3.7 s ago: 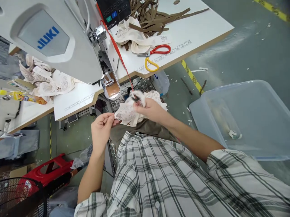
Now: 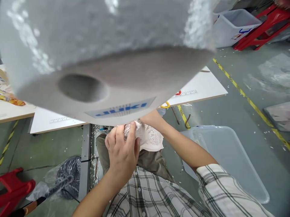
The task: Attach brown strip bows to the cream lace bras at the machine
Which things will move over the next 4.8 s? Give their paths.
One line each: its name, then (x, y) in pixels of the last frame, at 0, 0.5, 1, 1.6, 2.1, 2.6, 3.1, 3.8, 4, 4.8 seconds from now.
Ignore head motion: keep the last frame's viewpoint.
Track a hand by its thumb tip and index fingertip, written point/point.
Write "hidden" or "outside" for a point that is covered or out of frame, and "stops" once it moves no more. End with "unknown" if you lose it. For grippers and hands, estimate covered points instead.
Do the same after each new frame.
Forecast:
cream lace bra: (145, 136) (147, 136) (148, 136) (139, 137) (137, 137) (140, 139) (160, 140) (155, 144) (156, 144) (154, 142)
left hand: (136, 138)/(134, 123) (136, 137)/(134, 123) (137, 138)/(134, 124) (123, 130)/(121, 123) (120, 130)/(118, 126) (120, 135)/(116, 132) (148, 160)/(165, 148) (151, 164)/(154, 175) (150, 163)/(152, 174) (156, 166)/(151, 160)

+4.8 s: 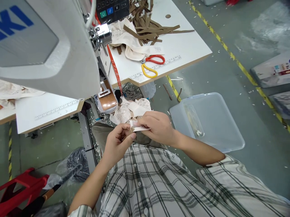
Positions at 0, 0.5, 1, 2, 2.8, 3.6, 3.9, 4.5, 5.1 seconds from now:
cream lace bra: (131, 113) (128, 116) (127, 113) (125, 124) (118, 124) (124, 120) (124, 119) (126, 118) (127, 118)
thread snips on red cord: hidden hidden hidden hidden (171, 103) (111, 131) (104, 134) (107, 134) (108, 135)
left hand: (135, 134)/(132, 131) (127, 130)/(128, 130) (128, 131)/(129, 132) (111, 131)/(113, 128) (90, 133)/(93, 130) (96, 134)/(96, 130) (98, 135)/(99, 131) (100, 136)/(102, 132) (102, 136)/(103, 132)
right hand: (136, 126)/(138, 127) (134, 130)/(132, 125) (132, 125)/(132, 128) (125, 106)/(124, 106) (168, 87)/(165, 85) (112, 128)/(109, 140) (104, 129)/(107, 141) (104, 130)/(108, 141) (106, 130)/(110, 141)

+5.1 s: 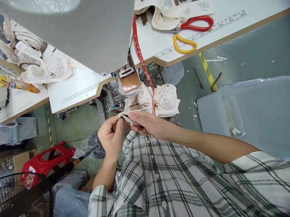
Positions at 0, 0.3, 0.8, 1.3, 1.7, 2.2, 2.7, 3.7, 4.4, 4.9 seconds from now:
thread snips on red cord: (129, 119) (131, 119) (131, 120) (132, 122) (131, 123) (134, 123) (133, 126) (135, 127) stops
left hand: (121, 119)/(122, 115) (124, 120)/(126, 115) (123, 122)/(125, 116) (124, 122)/(124, 119) (124, 122)/(126, 119) (126, 123)/(126, 120) (127, 125)/(129, 122) (129, 128)/(130, 124) (128, 126)/(128, 123) (129, 127)/(130, 122)
right hand: (127, 113)/(130, 125) (128, 113)/(131, 124) (126, 116)/(132, 124) (126, 119)/(132, 126) (128, 119)/(133, 127) (128, 120)/(135, 126) (128, 121)/(135, 128) (130, 123)/(135, 130) (133, 120)/(135, 132) (132, 120)/(137, 131)

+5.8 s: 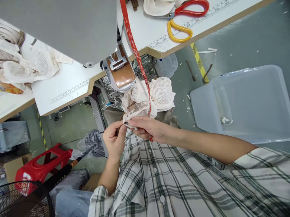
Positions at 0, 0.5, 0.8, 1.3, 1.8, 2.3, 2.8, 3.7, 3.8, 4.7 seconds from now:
cream lace bra: (149, 98) (144, 97) (139, 105) (141, 102) (142, 102) (143, 101) (144, 100) (140, 100) (141, 100) (138, 104)
thread snips on red cord: (131, 125) (131, 113) (136, 96) (136, 120) (134, 120) (134, 118) (134, 119) (132, 116) (132, 116) (141, 99)
left hand: (125, 125)/(126, 122) (123, 123)/(119, 116) (120, 116)/(120, 122) (119, 112)/(120, 122) (120, 112)/(120, 124) (120, 111)/(121, 123) (123, 115)/(123, 120) (121, 117)/(124, 120) (122, 117)/(125, 119) (124, 114)/(123, 124)
right hand: (125, 121)/(135, 128) (127, 120)/(126, 116) (130, 100)/(133, 97) (129, 122)/(130, 125) (127, 124)/(128, 126) (127, 122)/(128, 125) (128, 121)/(132, 126) (126, 117)/(127, 117) (127, 116)/(130, 118) (136, 101)/(137, 103)

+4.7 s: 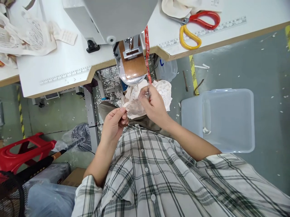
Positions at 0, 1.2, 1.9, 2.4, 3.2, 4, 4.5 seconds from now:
cream lace bra: (143, 99) (145, 97) (147, 98) (148, 97) (148, 97) (149, 95) (150, 93)
thread snips on red cord: (146, 95) (143, 105) (134, 110) (135, 109) (136, 109) (138, 106) (134, 108)
left hand: (127, 107)/(124, 117) (124, 105)/(125, 111) (126, 106)/(125, 117) (126, 107)/(124, 116) (125, 106)/(124, 115) (126, 107)/(126, 116) (125, 114)/(128, 112)
right hand: (140, 96)/(141, 98) (140, 107)/(140, 105) (130, 112)/(131, 108) (130, 111)/(132, 108) (131, 111)/(133, 108) (128, 108)/(129, 108) (130, 111)/(129, 109)

